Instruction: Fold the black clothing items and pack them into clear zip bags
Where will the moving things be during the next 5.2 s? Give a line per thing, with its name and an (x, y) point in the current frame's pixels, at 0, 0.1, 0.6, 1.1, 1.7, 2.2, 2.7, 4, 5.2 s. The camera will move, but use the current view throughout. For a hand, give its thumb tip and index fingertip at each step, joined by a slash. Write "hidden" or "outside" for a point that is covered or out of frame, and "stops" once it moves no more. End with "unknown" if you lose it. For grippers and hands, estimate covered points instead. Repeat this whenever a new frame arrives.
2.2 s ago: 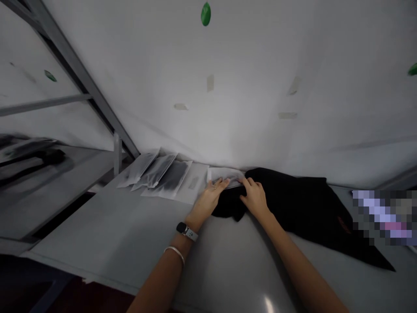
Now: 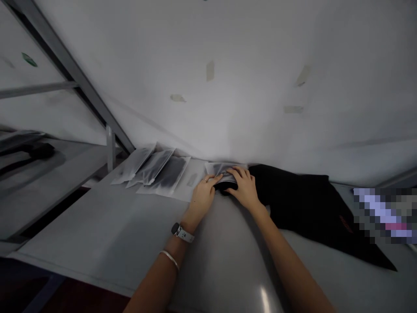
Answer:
small folded black garment: (225, 181) (224, 180) (224, 176) (226, 176) (231, 180) (232, 177) (241, 200) (243, 204) (245, 197)
clear zip bag: (225, 173) (225, 173) (226, 172) (226, 172) (228, 172) (236, 185) (239, 203) (241, 203) (245, 198)
left hand: (210, 187)/(222, 174) (211, 187)/(223, 175) (213, 187)/(223, 177) (212, 187)/(219, 185) (226, 190)/(232, 187) (231, 187)/(233, 183) (244, 195)/(238, 196) (241, 192)/(242, 193) (234, 189)/(236, 190)
right hand: (228, 186)/(227, 171) (227, 183)/(228, 169) (226, 182)/(228, 168) (233, 182)/(229, 169) (247, 191)/(243, 192) (259, 184)/(257, 187) (256, 188)/(253, 188) (254, 192)/(255, 193) (272, 183)/(272, 183)

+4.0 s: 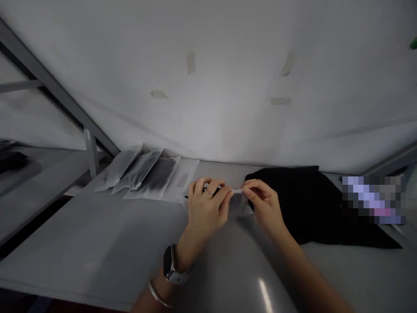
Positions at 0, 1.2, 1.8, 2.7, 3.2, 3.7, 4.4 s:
small folded black garment: (233, 203) (236, 195) (243, 189) (234, 191) (232, 199) (237, 193) (233, 193)
clear zip bag: (231, 203) (236, 196) (244, 191) (234, 193) (233, 200) (238, 194) (234, 193)
left hand: (230, 191)/(232, 192) (224, 188)/(226, 189) (216, 184)/(216, 184) (227, 196)/(218, 172) (224, 190)/(223, 183) (225, 187)/(222, 197) (204, 176)/(197, 195)
right hand: (244, 190)/(245, 191) (262, 179)/(263, 179) (278, 173)/(279, 175) (243, 196)/(246, 183) (241, 200)/(241, 187) (244, 195)/(246, 182) (241, 196)/(243, 182)

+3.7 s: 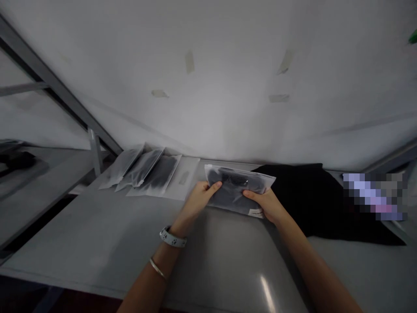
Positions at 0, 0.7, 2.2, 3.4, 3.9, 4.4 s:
small folded black garment: (236, 190) (232, 190) (229, 191) stops
clear zip bag: (237, 190) (233, 190) (231, 191) stops
left hand: (224, 184)/(221, 194) (203, 173)/(197, 192) (221, 188)/(213, 173) (220, 187)/(210, 172) (220, 188)/(209, 177) (221, 185)/(209, 176)
right hand: (243, 192)/(245, 179) (240, 193)/(242, 179) (233, 202)/(237, 184) stops

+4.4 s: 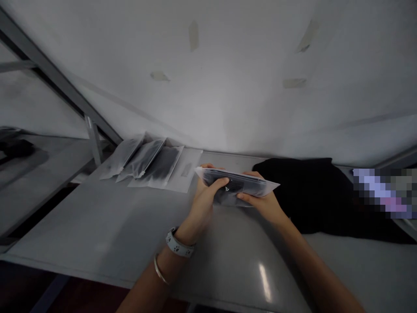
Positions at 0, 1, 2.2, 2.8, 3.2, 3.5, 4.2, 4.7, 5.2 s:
small folded black garment: (235, 186) (161, 147) (105, 154) (113, 151) stops
clear zip bag: (237, 186) (158, 148) (104, 155) (111, 151) stops
black garment with red logo: (322, 196) (322, 196) (318, 200) (279, 194) (257, 213) (256, 218) (262, 179) (257, 201) (259, 194)
left hand: (227, 178)/(213, 168) (150, 149)/(137, 144) (116, 166)/(108, 157) (222, 171)/(221, 160) (205, 171)/(212, 170) (208, 176)/(206, 171) (203, 159)/(212, 155) (214, 232)/(221, 225) (213, 193)/(209, 191)
right hand: (238, 195)/(241, 177) (240, 187)/(244, 175) (249, 186)/(246, 178) (240, 185)/(236, 169) (279, 177)/(276, 175) (281, 178)/(280, 161) (317, 173)/(320, 170) (302, 211)/(288, 188) (246, 198)/(241, 180)

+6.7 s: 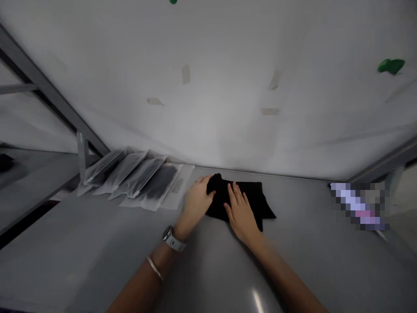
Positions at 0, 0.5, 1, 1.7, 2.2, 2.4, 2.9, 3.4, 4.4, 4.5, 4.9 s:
black garment with red logo: (241, 200) (222, 192) (235, 195) (238, 200) (244, 194) (246, 193) (232, 193) (240, 190) (224, 198) (224, 199) (226, 202)
clear zip bag: (177, 185) (177, 185) (177, 185) (182, 180) (197, 191) (198, 191) (196, 191) (197, 191) (194, 190) stops
left hand: (211, 190)/(212, 178) (230, 192)/(233, 182) (213, 187)/(219, 186) (181, 188)/(185, 191) (210, 202)/(213, 204) (211, 200)/(213, 202) (211, 199)/(216, 199) (211, 196)/(213, 199) (207, 194)/(212, 194) (206, 193)/(211, 194) (205, 189)/(207, 191)
right hand: (226, 203)/(228, 186) (239, 201)/(231, 202) (229, 200)/(227, 183) (219, 219)/(224, 190) (228, 206)/(237, 182) (238, 204)/(238, 183) (234, 210)/(224, 190) (234, 204)/(233, 185) (239, 214)/(218, 198) (242, 216)/(219, 200) (245, 218)/(219, 206)

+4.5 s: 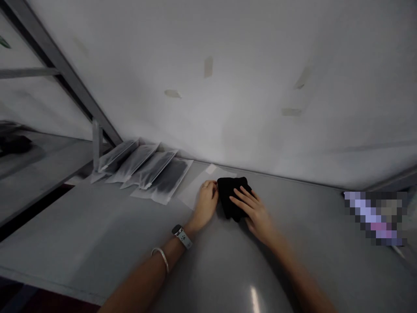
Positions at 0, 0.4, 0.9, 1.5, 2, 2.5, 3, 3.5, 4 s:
black garment with red logo: (234, 197) (236, 201) (244, 192) (239, 194) (236, 191) (236, 184) (236, 184) (239, 185) (235, 186)
clear zip bag: (205, 186) (205, 184) (213, 182) (210, 180) (214, 172) (220, 166) (218, 167) (214, 175) (212, 176)
left hand: (216, 189)/(220, 192) (215, 185)/(217, 188) (228, 193)/(231, 196) (222, 193)/(223, 193) (223, 192)/(226, 192) (209, 188)/(209, 185) (211, 189)/(211, 192) (221, 194)/(222, 196) (218, 193)/(218, 191)
right hand: (252, 216)/(229, 198) (255, 218)/(230, 204) (241, 203)/(232, 187) (230, 211)/(226, 198) (225, 209)/(219, 197) (228, 193)/(226, 181) (227, 194)/(225, 178) (228, 188)/(226, 177) (232, 202)/(236, 177)

